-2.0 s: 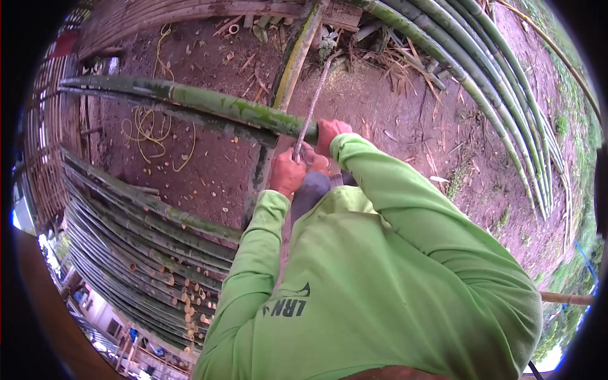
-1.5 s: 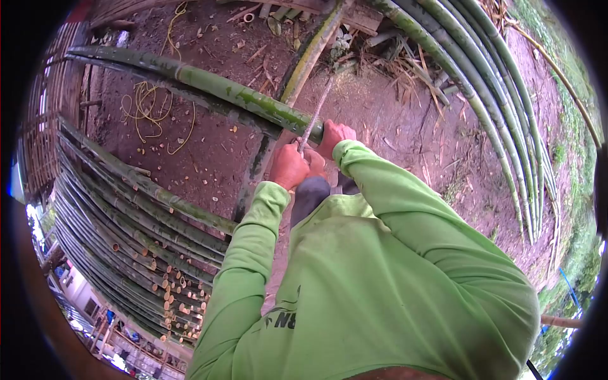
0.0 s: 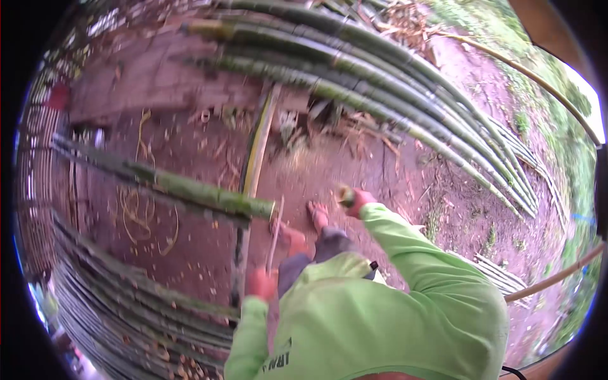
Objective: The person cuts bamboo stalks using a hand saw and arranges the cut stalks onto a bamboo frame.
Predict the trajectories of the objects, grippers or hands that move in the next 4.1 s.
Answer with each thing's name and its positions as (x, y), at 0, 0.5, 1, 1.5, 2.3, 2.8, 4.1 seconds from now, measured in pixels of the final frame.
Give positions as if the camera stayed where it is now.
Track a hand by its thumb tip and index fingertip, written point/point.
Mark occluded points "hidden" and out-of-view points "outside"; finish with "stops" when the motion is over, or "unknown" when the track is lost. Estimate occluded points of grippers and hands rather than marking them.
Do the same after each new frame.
hand saw with metal bow frame: (275, 236) (269, 272) (275, 317) (258, 364) (250, 358) (239, 376) (235, 377)
thick green bamboo pole: (166, 180) (166, 180) (138, 205) (141, 302) (135, 281) (138, 321) (118, 258)
left hand: (268, 272)/(268, 270) (272, 313)/(268, 312) (306, 349)/(305, 352) (296, 379)/outside (290, 379)/outside outside outside
right hand: (348, 209)/(352, 193) (397, 12)/outside (253, 218)/(249, 191) (273, 301)/(263, 283) (282, 271)/(273, 247) (259, 297)/(244, 279) (257, 316)/(249, 303)

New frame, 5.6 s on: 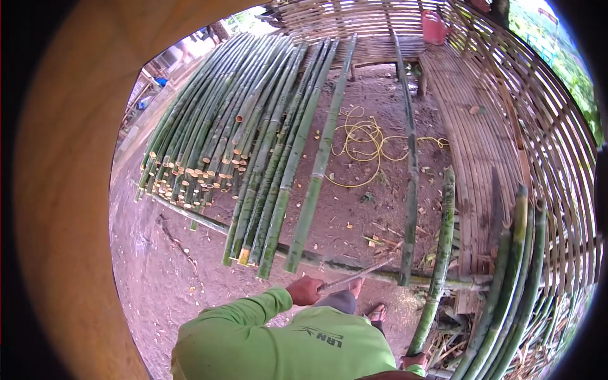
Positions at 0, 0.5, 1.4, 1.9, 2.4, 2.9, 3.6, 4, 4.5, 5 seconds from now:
hand saw with metal bow frame: (356, 275) (355, 240) (368, 252) (373, 255) (360, 255) (353, 246) (392, 267) (404, 288) (387, 288) (385, 288)
mottled green bamboo pole: (438, 275) (454, 177) (432, 195) (435, 191) (441, 187) (433, 173) (441, 212) (449, 223) (448, 212) (433, 176)
left hand: (318, 293)/(319, 289) (319, 267)/(316, 264) (337, 286)/(329, 283) (335, 295)/(324, 293) (321, 292)/(312, 291) (314, 287)/(304, 285) (336, 279)/(328, 276) (354, 290)/(349, 284) (349, 293)/(349, 289) (350, 291)/(355, 286)
right hand: (402, 357)/(417, 355) (460, 169)/(476, 160) (383, 357)/(398, 356) (379, 365)/(392, 364) (410, 330)/(428, 325) (418, 302)/(435, 293) (407, 311)/(417, 308) stops

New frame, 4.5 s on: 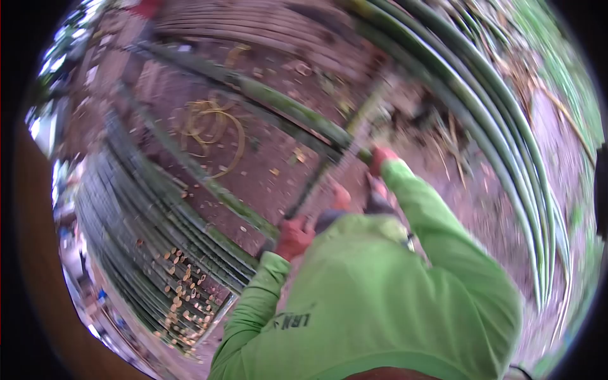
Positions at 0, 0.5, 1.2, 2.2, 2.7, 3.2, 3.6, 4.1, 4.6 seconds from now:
hand saw with metal bow frame: (328, 185) (324, 189) (350, 171) (354, 180) (347, 182) (341, 193) (367, 157) (359, 173) (337, 197)
mottled green bamboo pole: (257, 92) (247, 89) (264, 97) (270, 101) (269, 99) (272, 96) (271, 97) (256, 108) (257, 111)
left hand: (311, 228)/(307, 226) (309, 228)/(307, 219) (324, 226)/(317, 228) (328, 232)/(325, 230) (317, 229)/(315, 229) (309, 243)/(306, 242) (339, 199)/(337, 198) (333, 216)/(327, 216) (309, 245)/(306, 244)
right hand: (371, 167)/(374, 157) (368, 168)/(373, 155) (379, 169)/(381, 162) (380, 168)/(380, 160) (374, 172)/(376, 166) (374, 174)/(376, 168) (374, 176)/(374, 171) (368, 185)/(368, 180) (367, 184)/(367, 179)

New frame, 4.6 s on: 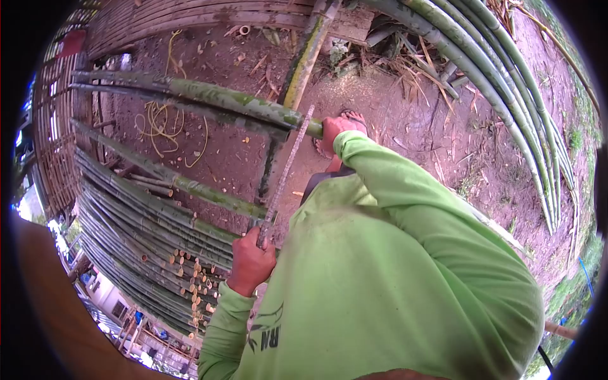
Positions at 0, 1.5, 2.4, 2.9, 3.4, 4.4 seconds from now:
hand saw with metal bow frame: (288, 169) (316, 106) (311, 115) (302, 127) (288, 216) (286, 232)
thin dark green bamboo pole: hidden hidden hidden hidden (241, 70) (164, 65)
short bamboo offcut: hidden hidden (318, 127) (329, 121) hidden hidden
left hand: (270, 233)/(267, 232) (294, 169)/(291, 168) (294, 174)/(293, 167) (300, 175)/(297, 174) (294, 257)/(291, 256) (301, 268)/(298, 267)
right hand: (330, 138)/(329, 132) (329, 139)/(328, 134) (320, 143)/(329, 132) (337, 134)/(337, 113) (180, 56)/(171, 32) (247, 79)/(250, 59)

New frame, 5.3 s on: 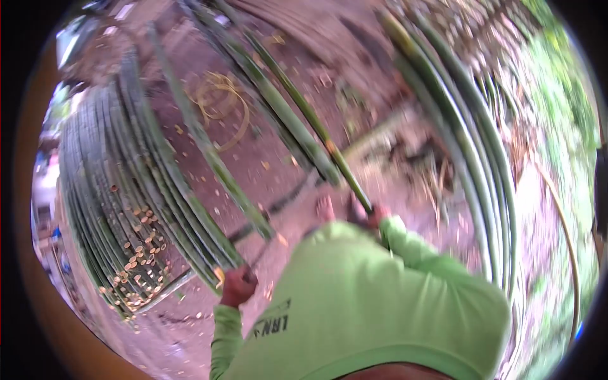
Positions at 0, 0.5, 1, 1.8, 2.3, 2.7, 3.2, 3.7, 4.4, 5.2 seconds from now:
hand saw with metal bow frame: (261, 252) (306, 204) (311, 185) (332, 194) (323, 200) (342, 190) (326, 201) (356, 180) (371, 179) (350, 203)
thin dark green bamboo pole: (299, 103) (299, 106) (278, 86) (293, 100) (288, 97) (278, 96) (284, 107) (293, 107) (307, 103) (295, 84)
left hand: (254, 275)/(248, 278) (270, 259)/(261, 262) (280, 234)/(271, 232) (296, 224)/(292, 224) (302, 229)/(301, 225) (319, 214)/(323, 206) (291, 234)/(291, 231) (324, 210)/(323, 207) (347, 206)/(346, 201) (319, 235)/(318, 230)
right hand: (362, 219)/(371, 208) (370, 209)/(372, 205) (350, 196)/(355, 190) (355, 195)/(356, 193) (353, 197)/(355, 194) (343, 198)/(349, 193) (342, 202)/(342, 200) (350, 200)/(353, 197) (366, 192)/(368, 190) (364, 189)/(373, 191)

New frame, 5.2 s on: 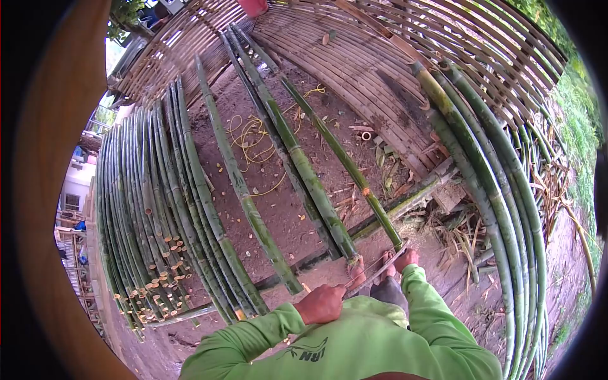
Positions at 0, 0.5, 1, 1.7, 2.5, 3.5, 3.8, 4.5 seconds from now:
hand saw with metal bow frame: (375, 273) (375, 278) (327, 260) (387, 237) (408, 247) (418, 244) (397, 262) (415, 247)
thin dark green bamboo pole: (333, 144) (348, 147) (348, 147) (348, 147) (359, 159) (360, 159) (356, 162) (349, 164)
short thin bamboo offcut: hidden (443, 269) (457, 245) hidden hidden hidden hidden hidden
left hand: (340, 300)/(340, 296) (358, 291)/(355, 291) (294, 316)/(286, 319) (342, 287)/(333, 285) (369, 279)/(366, 277) (386, 270)/(383, 269) (364, 290)/(364, 285) (393, 271)/(390, 269)
right hand: (395, 254)/(403, 255) (432, 275)/(439, 277) (448, 249)/(453, 249) (396, 237)/(406, 230) (409, 243)/(412, 240) (407, 247)/(409, 245) (404, 248)/(406, 245) (396, 252)/(400, 250)

